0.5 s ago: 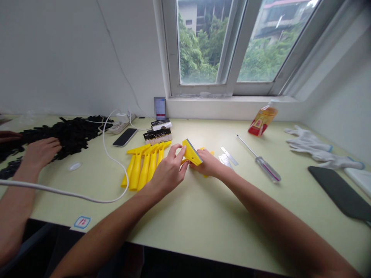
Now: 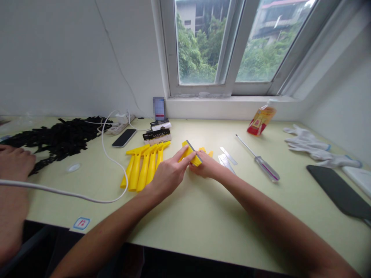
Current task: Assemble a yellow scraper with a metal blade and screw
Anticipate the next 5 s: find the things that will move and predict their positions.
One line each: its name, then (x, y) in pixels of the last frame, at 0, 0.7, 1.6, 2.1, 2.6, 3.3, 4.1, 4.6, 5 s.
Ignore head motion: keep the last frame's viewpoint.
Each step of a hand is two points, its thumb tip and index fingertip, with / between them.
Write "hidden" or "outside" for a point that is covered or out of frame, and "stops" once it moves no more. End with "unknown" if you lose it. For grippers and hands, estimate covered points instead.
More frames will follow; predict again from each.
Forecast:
yellow scraper with metal blade: (189, 156) (176, 168) (179, 168) (179, 169) (176, 171) (175, 170) (178, 174) stops
screwdriver with clear purple handle: (259, 161) (259, 161) (259, 161) (259, 161) (259, 161) (264, 115) (240, 128) (236, 129) (232, 132)
left hand: (187, 164)/(196, 153) (188, 154)/(184, 151) (192, 159)/(183, 153) (191, 159)/(184, 151) (187, 157)/(179, 152) (182, 155)/(176, 151) (188, 159)/(180, 153) stops
right hand: (192, 164)/(189, 166) (201, 144)/(203, 143) (196, 150)/(197, 149) (194, 150)/(197, 149) (209, 139)/(208, 140) (266, 123)/(276, 112) (251, 120)/(272, 108) (244, 123)/(264, 110) unknown

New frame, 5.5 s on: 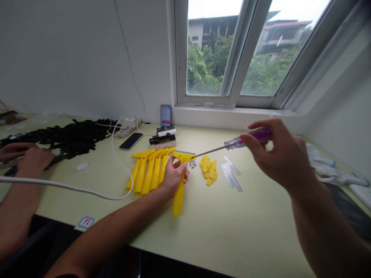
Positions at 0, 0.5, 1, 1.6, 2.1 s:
right hand: (242, 140)/(246, 124) (241, 141)/(239, 130) stops

